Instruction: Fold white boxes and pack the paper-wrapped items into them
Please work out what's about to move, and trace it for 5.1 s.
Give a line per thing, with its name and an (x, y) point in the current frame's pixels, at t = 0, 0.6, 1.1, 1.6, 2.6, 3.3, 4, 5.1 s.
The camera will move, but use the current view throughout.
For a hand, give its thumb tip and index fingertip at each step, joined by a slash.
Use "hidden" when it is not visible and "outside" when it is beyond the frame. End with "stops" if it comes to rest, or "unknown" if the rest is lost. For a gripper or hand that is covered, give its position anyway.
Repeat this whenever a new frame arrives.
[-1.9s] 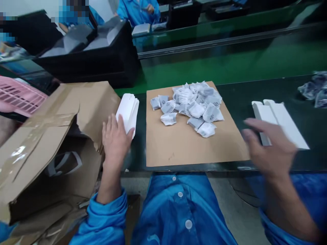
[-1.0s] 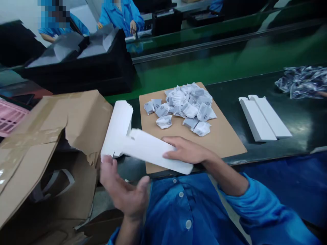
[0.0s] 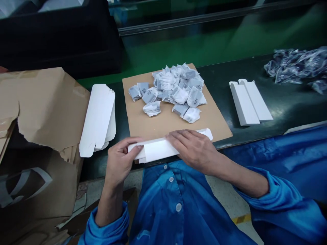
white cardboard box: (170, 146) (158, 161) (163, 165) (161, 166) (153, 145) (144, 150) (141, 148) (228, 106)
paper-wrapped item: (152, 109) (152, 109) (152, 109) (152, 109) (150, 110) (160, 124) (169, 143) hidden
left hand: (137, 144)/(138, 136) (159, 148)/(147, 133) (164, 152)/(154, 137) (166, 154)/(147, 131) (158, 151)/(157, 136) (159, 157)/(173, 155) (160, 150)/(168, 152) (111, 134)/(106, 123)
right hand: (177, 144)/(168, 134) (161, 149)/(152, 137) (156, 142)/(156, 135) (157, 146)/(151, 145) (152, 109)/(147, 106) (163, 128)/(159, 121) (171, 145)/(164, 136) (218, 118)/(214, 107)

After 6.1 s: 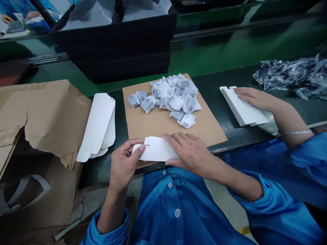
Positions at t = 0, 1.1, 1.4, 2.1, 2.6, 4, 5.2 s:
white cardboard box: (163, 150) (164, 135) (147, 157) (151, 165) (153, 167) (144, 153) (137, 152)
paper-wrapped item: (148, 104) (148, 104) (148, 104) (148, 104) (148, 104) (185, 131) (166, 142)
left hand: (144, 145)/(143, 138) (135, 147)/(133, 137) (155, 145)/(139, 133) (159, 155)/(152, 146) (162, 154)/(148, 133) (152, 155)/(174, 152) (155, 154)/(166, 154)
right hand: (167, 161)/(163, 135) (173, 143)/(167, 129) (153, 167)/(149, 142) (153, 131)/(156, 136) (153, 146)/(147, 147) (184, 139)/(183, 127) (169, 146)/(162, 144)

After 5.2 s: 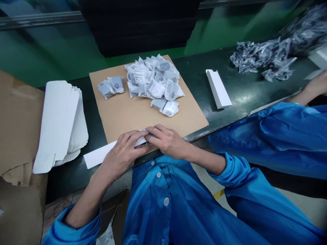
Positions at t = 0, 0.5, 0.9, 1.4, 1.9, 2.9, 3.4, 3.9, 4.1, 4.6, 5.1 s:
white cardboard box: (117, 150) (116, 150) (114, 154) (110, 167) (110, 169) (125, 168) (161, 122) (211, 101) stops
white cardboard box: (55, 126) (55, 126) (55, 126) (55, 126) (55, 126) (55, 126) (55, 126) (51, 115) (50, 114) (150, 145) (156, 145)
paper-wrapped item: (149, 134) (150, 137) (147, 135) (151, 154) (150, 166) (156, 168) hidden hidden hidden hidden hidden
left hand: (138, 148)/(151, 147) (141, 146)/(143, 127) (137, 150)/(137, 134) (131, 165)/(138, 169) (130, 171)/(138, 180) (151, 177)/(146, 166) (145, 138)/(125, 112) (57, 135)/(61, 134) (67, 139)/(66, 132) (125, 142)/(122, 138) (126, 148)/(129, 146)
right hand: (153, 138)/(146, 137) (153, 142)/(144, 131) (151, 141)/(144, 126) (157, 163)/(153, 154) (161, 170)/(153, 166) (167, 172)/(160, 168) (182, 110)/(182, 107) (179, 97)/(175, 93) (119, 146)/(114, 128) (153, 155)/(146, 135) (158, 148)/(147, 137)

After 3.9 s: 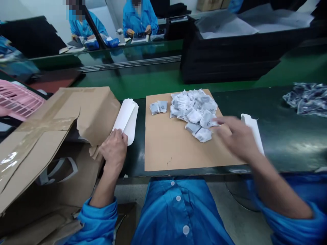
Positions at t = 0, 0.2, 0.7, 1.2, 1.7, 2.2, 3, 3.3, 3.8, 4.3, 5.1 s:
white cardboard box: (123, 119) (125, 119) (181, 162) (186, 163) (166, 155) (170, 166) (169, 171) (168, 173) (162, 165) (165, 160) (153, 160)
paper-wrapped item: (154, 108) (154, 108) (154, 108) (154, 108) (154, 108) (154, 108) (154, 108) (154, 108) (154, 108) (154, 108) (158, 134)
left hand: (122, 133)/(122, 132) (127, 136)/(127, 132) (162, 151)/(159, 148) (161, 157)/(163, 156) (177, 152)/(160, 136) (177, 160)/(171, 150) (176, 163)/(171, 143) (177, 160)/(170, 142) (180, 173)/(159, 150) (170, 168)/(171, 150) (164, 165)/(177, 156)
right hand: (215, 127)/(212, 123) (159, 153)/(157, 138) (182, 172)/(179, 152) (188, 167)/(181, 153) (170, 174)/(170, 147) (186, 131)/(183, 140) (174, 159)/(169, 154) (173, 156)/(165, 149) (180, 186)/(174, 147) (169, 126)/(163, 125) (162, 130)/(155, 133)

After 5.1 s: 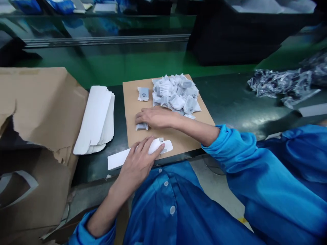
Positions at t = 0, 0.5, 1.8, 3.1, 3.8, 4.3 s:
white cardboard box: (139, 154) (141, 152) (234, 117) (256, 124) stops
white cardboard box: (92, 120) (92, 120) (95, 111) (170, 147) (148, 148) (155, 159)
paper-wrapped item: (142, 125) (173, 148) hidden hidden hidden hidden
left hand: (151, 156)/(164, 146) (149, 159)/(166, 157) (106, 129)/(99, 118) (148, 150)/(150, 145) (159, 141)/(138, 126) (160, 150)/(153, 140)
right hand: (146, 120)/(138, 124) (180, 151)/(174, 140) (247, 100)/(242, 95) (174, 154)/(165, 138) (155, 162)/(152, 136) (160, 120)/(161, 129)

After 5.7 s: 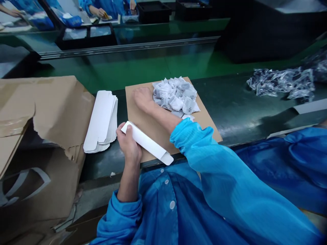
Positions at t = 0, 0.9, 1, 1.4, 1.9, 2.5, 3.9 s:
white cardboard box: (146, 142) (149, 141) (148, 142) (147, 143) (143, 143) (138, 145) (191, 129)
paper-wrapped item: hidden (183, 147) (178, 146) (177, 145) (170, 138) (167, 141) hidden
left hand: (129, 125)/(125, 122) (162, 149)/(174, 153) (163, 149)/(172, 153) (164, 150)/(171, 153) (162, 146)/(169, 145) (156, 149)/(157, 135) (169, 138)/(164, 122)
right hand: (135, 93)/(135, 95) (189, 153)/(182, 143) (184, 151)/(176, 142) (184, 148)/(178, 145) (175, 143)/(171, 131) (172, 140)/(171, 133) (207, 119)/(210, 107)

